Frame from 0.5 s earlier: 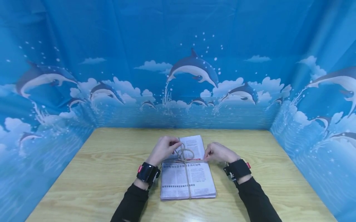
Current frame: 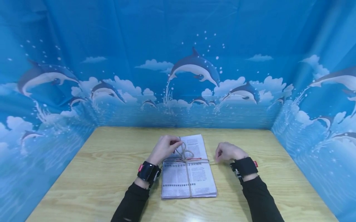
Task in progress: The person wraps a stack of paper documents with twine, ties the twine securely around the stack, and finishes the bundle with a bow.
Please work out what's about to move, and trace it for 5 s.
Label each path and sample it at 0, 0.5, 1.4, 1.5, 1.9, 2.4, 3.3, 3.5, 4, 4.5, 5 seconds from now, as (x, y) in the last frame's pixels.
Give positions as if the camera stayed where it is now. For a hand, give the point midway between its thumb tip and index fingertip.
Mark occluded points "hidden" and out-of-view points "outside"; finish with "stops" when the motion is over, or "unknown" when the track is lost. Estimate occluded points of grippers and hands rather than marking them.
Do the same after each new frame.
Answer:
left hand: (182, 144) (182, 144) (182, 145) (181, 145) (182, 145) (181, 146) (182, 146) (185, 148) (181, 156) (181, 163) (181, 165)
right hand: (216, 161) (202, 156) (188, 159) (188, 160) (190, 157) (186, 156) (185, 154) (185, 154) (186, 152) (187, 148) (184, 153)

